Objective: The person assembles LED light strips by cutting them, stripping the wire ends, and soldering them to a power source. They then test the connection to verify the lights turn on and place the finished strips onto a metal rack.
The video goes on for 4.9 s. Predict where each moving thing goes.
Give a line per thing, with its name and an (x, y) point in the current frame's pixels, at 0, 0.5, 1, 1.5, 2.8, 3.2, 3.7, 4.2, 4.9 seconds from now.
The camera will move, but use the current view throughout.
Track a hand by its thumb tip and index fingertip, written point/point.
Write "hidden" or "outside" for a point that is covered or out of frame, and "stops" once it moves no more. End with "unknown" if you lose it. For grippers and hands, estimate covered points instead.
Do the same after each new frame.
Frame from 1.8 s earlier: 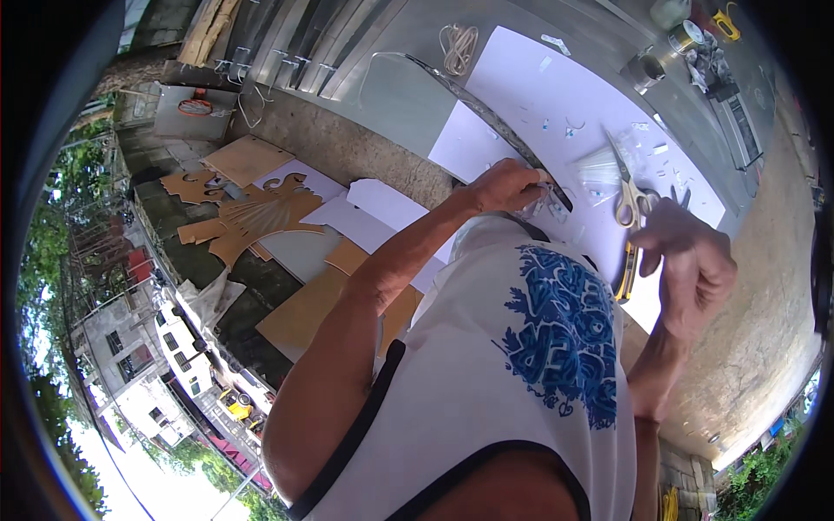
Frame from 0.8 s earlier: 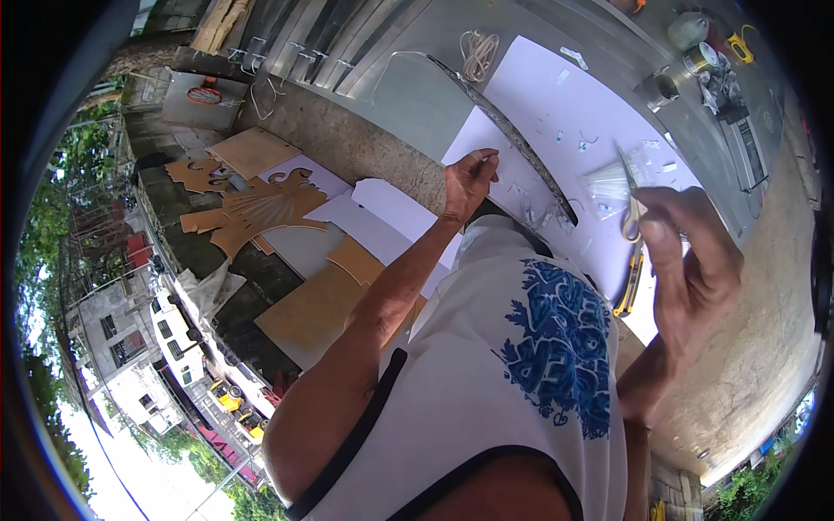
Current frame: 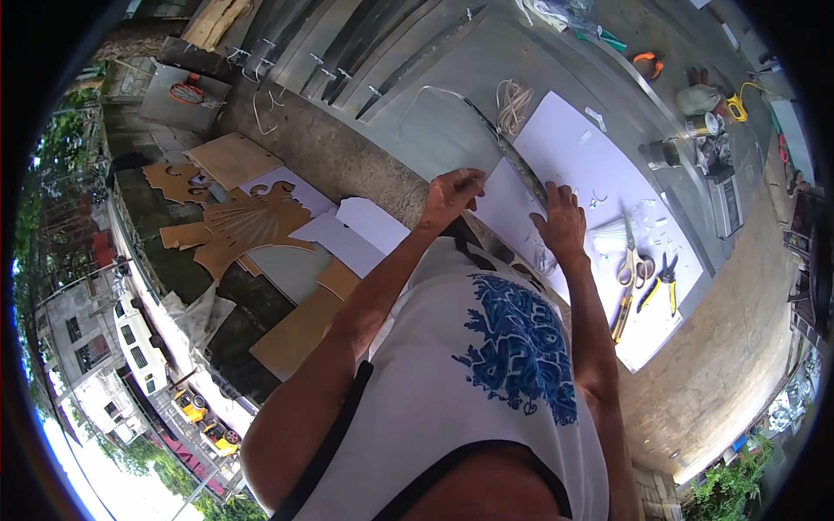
long curved metal strip with LEDs: (524, 167) (535, 188) (528, 186) (529, 177) (540, 189) stops
left hand: (480, 181)/(482, 175) (468, 111)/(466, 108) (457, 95)/(457, 90) (471, 79)/(472, 77) (535, 177)/(535, 161) (546, 168)/(547, 163) (537, 169)/(539, 168) stops
right hand: (535, 215)/(548, 188) (543, 212)/(550, 201) (537, 217)/(546, 201) (565, 230)/(570, 212) (551, 156)/(549, 151) (577, 170)/(574, 169) (551, 183)/(555, 172) (565, 182)/(566, 176) (552, 190)/(547, 196)

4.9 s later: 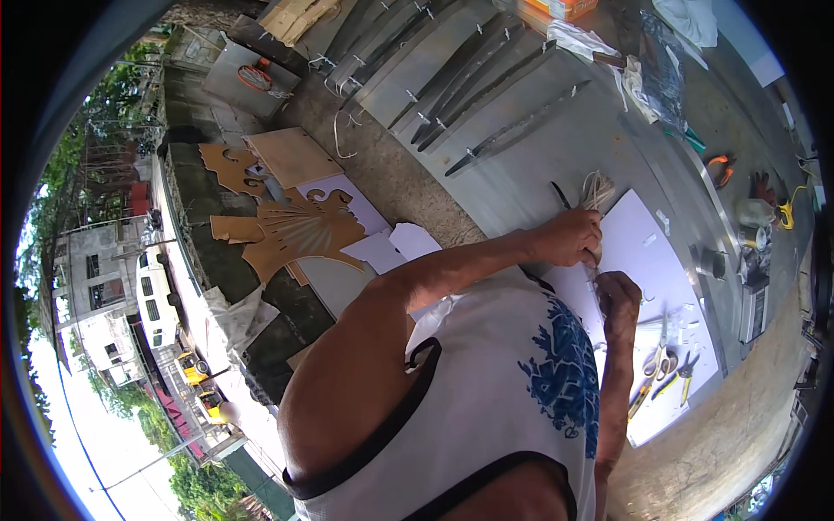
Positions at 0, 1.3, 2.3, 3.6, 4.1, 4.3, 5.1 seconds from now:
long curved metal strip with LEDs: (593, 276) (675, 328) (689, 350) stops
red and black power lead with connector: hidden hidden (741, 328) (738, 329) (732, 317) (730, 318) (742, 347)
left hand: (595, 260)/(598, 256) (660, 299)/(661, 296) (670, 332)/(672, 324) (671, 326)/(681, 315) (663, 316)/(677, 304) (667, 327)/(686, 300) (678, 308)/(676, 303)
right hand: (607, 280)/(601, 283) (668, 347)/(681, 339) (736, 345)/(732, 341) (736, 346)/(734, 337) (739, 336)/(731, 318) (736, 325)/(726, 321) (756, 380)/(757, 371)

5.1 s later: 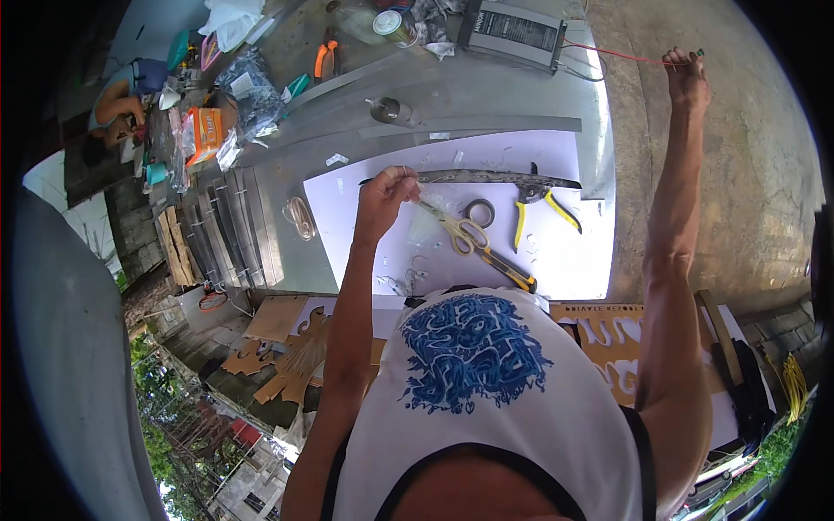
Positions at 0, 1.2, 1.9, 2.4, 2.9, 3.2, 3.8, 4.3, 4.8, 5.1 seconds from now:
red and black power lead with connector: (639, 59) (516, 109) (525, 112) (533, 108) (529, 109) (525, 106) (537, 105) stops
left hand: (412, 179)/(416, 174) (452, 159)/(458, 158) (482, 155)/(484, 152) (483, 153)/(482, 144) (478, 151)/(482, 151) (483, 156)/(486, 154) (469, 149)/(469, 143) (472, 151)/(472, 147) stops
right hand: (698, 61)/(687, 51) (493, 152)/(479, 134) (495, 150)/(488, 145) (494, 144)/(497, 139) (493, 149)/(493, 135) (496, 152)/(489, 146) (512, 138)/(508, 128) (508, 140)/(504, 128) stops

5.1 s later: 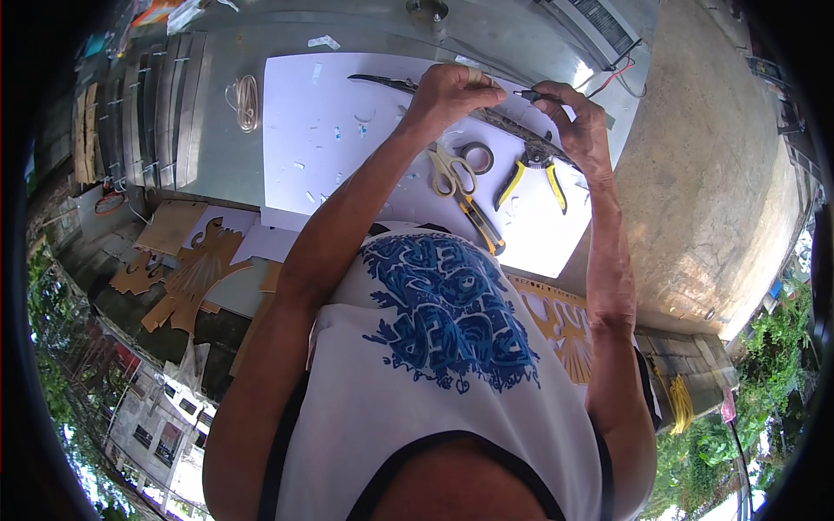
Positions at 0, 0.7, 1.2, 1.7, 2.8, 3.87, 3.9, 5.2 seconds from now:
long curved metal strip with LEDs: (480, 113) (480, 113) (480, 113) (480, 113) (480, 113) (449, 102) (447, 104) (117, 169)
red and black power lead with connector: (596, 90) (592, 89) (592, 88) (591, 89) (608, 78) (602, 109) (602, 109) hidden
left hand: (500, 99)/(495, 93) (502, 100)/(501, 81) (499, 102)/(503, 86) (499, 104)/(502, 94) (488, 85)/(485, 51) (352, 124)/(335, 92) (347, 127)/(332, 94) (149, 239)/(153, 231)
right hand: (538, 101)/(538, 88) (534, 103)/(531, 86) (531, 102)/(528, 86) (531, 103)/(526, 90) (549, 89)/(546, 74) (489, 106)/(491, 91) (490, 108)/(492, 92) (129, 133)/(120, 139)

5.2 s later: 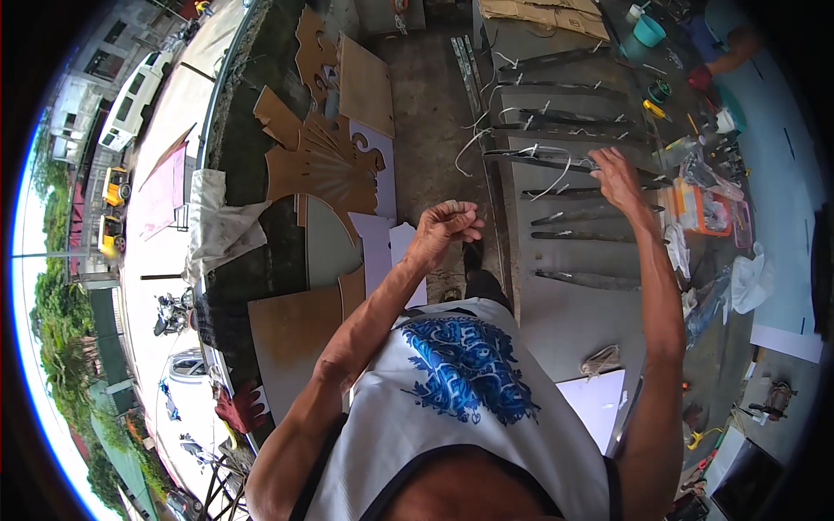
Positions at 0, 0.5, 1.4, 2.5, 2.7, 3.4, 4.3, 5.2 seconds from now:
long curved metal strip with LEDs: (567, 134) (567, 134) (571, 136) (577, 127) (604, 127) (604, 409) (594, 449) (604, 455)
shorter curved metal strip with LEDs: (573, 120) (573, 120) (580, 121) (569, 104) (572, 95) (598, 321) (595, 392) (593, 397)
left hand: (471, 212)/(474, 208) (472, 184)/(472, 187) (535, 126)/(536, 114) (532, 118)/(532, 108) (525, 107)/(521, 99) (520, 305)/(533, 296) (556, 363)/(566, 356) (526, 386)/(545, 382)
right hand: (595, 171)/(592, 155) (577, 168)/(575, 156) (581, 138)/(579, 129) (591, 134)/(582, 122) (605, 130)/(603, 122) (615, 434)/(631, 422) (587, 458)/(599, 451) (568, 447)/(577, 441)

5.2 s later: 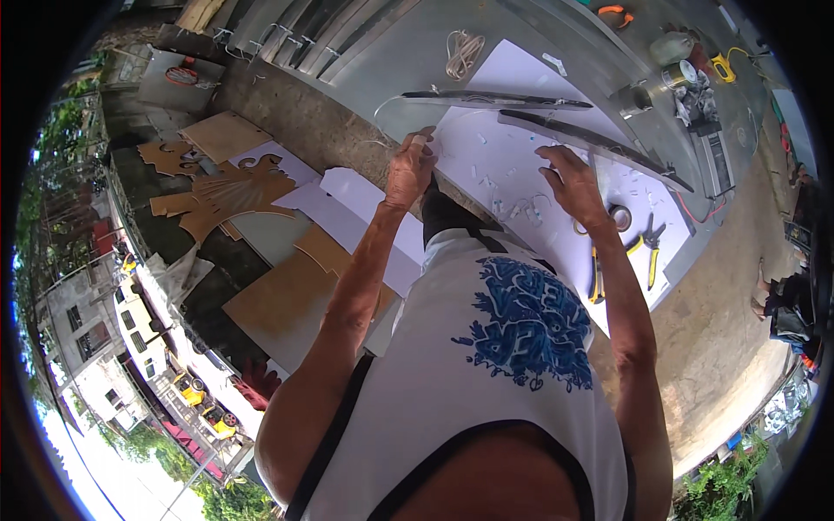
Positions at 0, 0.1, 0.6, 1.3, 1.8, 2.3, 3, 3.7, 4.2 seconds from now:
long curved metal strip with LEDs: (599, 139) (599, 139) (607, 144) (609, 147) (638, 168) (648, 176) stops
red and black power lead with connector: (697, 219) (697, 219) (697, 219) (697, 219) (714, 201) (718, 207) (713, 209) (717, 215) (716, 226)
left hand: (430, 159)/(435, 136) (435, 151)/(441, 132) (438, 146)/(442, 141) (555, 160)/(562, 156) (566, 176)/(571, 170) (541, 99)/(545, 93) (606, 132)/(605, 126) (623, 132)/(623, 124) (664, 173)/(662, 168)
right hand: (545, 170)/(541, 152) (527, 172)/(524, 156) (658, 178)/(659, 171) (674, 195)/(678, 190) (694, 212)/(697, 201) (712, 217)/(711, 215) (689, 198)/(688, 189) (687, 208)/(689, 209) (701, 236)/(701, 230)

